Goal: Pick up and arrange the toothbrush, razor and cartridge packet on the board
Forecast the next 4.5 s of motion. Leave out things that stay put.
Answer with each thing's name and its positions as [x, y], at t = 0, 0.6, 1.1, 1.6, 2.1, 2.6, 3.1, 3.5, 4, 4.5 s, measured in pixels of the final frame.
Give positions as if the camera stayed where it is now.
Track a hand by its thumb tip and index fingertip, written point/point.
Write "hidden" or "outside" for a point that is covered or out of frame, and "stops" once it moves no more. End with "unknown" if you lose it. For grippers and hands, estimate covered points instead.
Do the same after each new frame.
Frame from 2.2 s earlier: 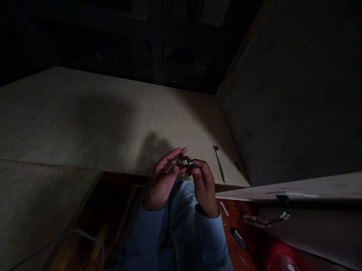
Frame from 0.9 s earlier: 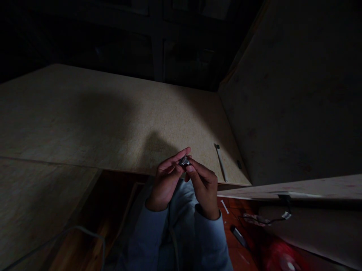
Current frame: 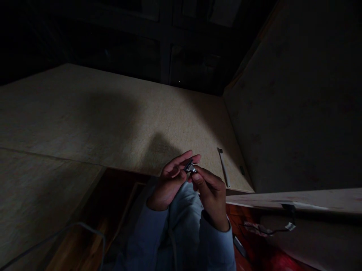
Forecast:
metal razor with dark head: [191, 168] [188, 167] [188, 166] [190, 166] [193, 163] [196, 163] [197, 163] [199, 160] [205, 161] [236, 163]
left hand: [186, 173]/[191, 155] [183, 171]/[190, 155] [185, 169]/[189, 156] [186, 167]/[190, 155] [184, 164]/[189, 156] [191, 168]/[194, 160] [193, 168]/[194, 158] [190, 164]/[190, 156] [185, 161]/[184, 158] [186, 161]/[184, 158]
right hand: [193, 175]/[186, 167] [190, 173]/[183, 168] [192, 173]/[187, 166] [193, 172]/[187, 166] [195, 171]/[192, 166] [197, 170]/[193, 165] [198, 170]/[195, 165] [199, 168]/[196, 162] [205, 168]/[206, 161] [236, 168]/[234, 166]

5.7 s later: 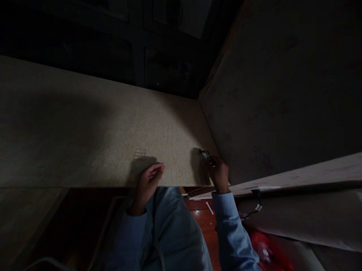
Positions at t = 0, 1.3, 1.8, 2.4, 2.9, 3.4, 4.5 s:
metal razor with dark head: [206, 157] [196, 162] stops
clear plastic cartridge packet: [140, 153] [140, 155] [151, 155] [212, 148] [224, 153] hidden hidden
left hand: [166, 168]/[164, 166] [142, 160]/[140, 147] [153, 158]/[150, 149] [198, 156]/[199, 144] [216, 159]/[215, 151] [219, 162]/[216, 157] [196, 163]/[195, 158]
right hand: [207, 159]/[205, 159] [183, 178]/[179, 176] [193, 178]/[190, 174] [206, 172]/[204, 173] [206, 172]/[203, 174] [207, 173]/[204, 173] [218, 168]/[215, 168]

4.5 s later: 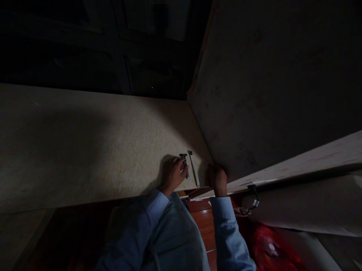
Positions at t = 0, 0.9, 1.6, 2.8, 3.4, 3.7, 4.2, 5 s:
left hand: [187, 166]/[185, 161] [173, 167]/[175, 163] [130, 168]/[135, 164] stops
right hand: [211, 168]/[209, 169] [208, 171]/[208, 172] [152, 179]/[151, 184] [150, 189]/[149, 191] stops

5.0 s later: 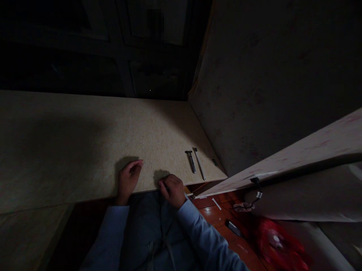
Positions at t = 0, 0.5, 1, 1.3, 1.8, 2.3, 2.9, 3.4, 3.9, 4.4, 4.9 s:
right hand: [159, 184]/[158, 186] [160, 183]/[158, 185] [160, 183]/[159, 185] [160, 183]/[159, 185] [160, 183]/[159, 185] [160, 183]/[159, 185] [161, 183]/[160, 185] [161, 184]/[160, 186] [161, 184]/[159, 186] [161, 184]/[160, 186] [175, 185]/[171, 185]

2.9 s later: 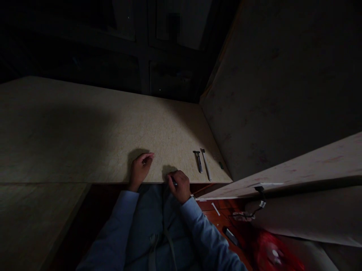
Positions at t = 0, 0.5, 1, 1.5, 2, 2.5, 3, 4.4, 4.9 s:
white toothbrush with dark bristles: [206, 164] [206, 164] [206, 164] [206, 164] [206, 164] [206, 164] [206, 164] [200, 165] [158, 165]
left hand: [152, 157]/[154, 155] [152, 157]/[154, 156] [151, 160]/[155, 158] [151, 160]/[155, 158] [151, 160]/[155, 158] [151, 160]/[155, 158] [151, 160]/[155, 159] [151, 161]/[155, 159] [158, 160]/[159, 164]
right hand: [169, 177]/[167, 179] [169, 178]/[167, 180] [169, 178]/[167, 179] [169, 178]/[167, 180] [183, 180]/[178, 180] [221, 166]/[219, 163] [219, 163]/[217, 158] [199, 167]/[198, 164] [158, 168]/[156, 166]

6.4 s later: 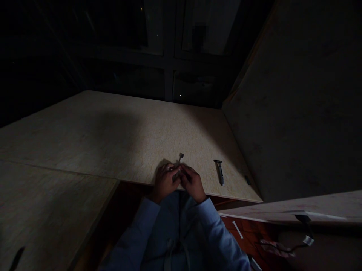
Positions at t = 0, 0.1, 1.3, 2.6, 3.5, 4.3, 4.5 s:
left hand: [178, 176]/[182, 168] [178, 176]/[182, 167] [175, 166]/[178, 164] stops
right hand: [181, 174]/[177, 166] [181, 173]/[178, 165] [211, 179]/[206, 176] [245, 170]/[237, 166] [246, 173]/[236, 169] [240, 175]/[229, 169] [240, 175]/[229, 169]

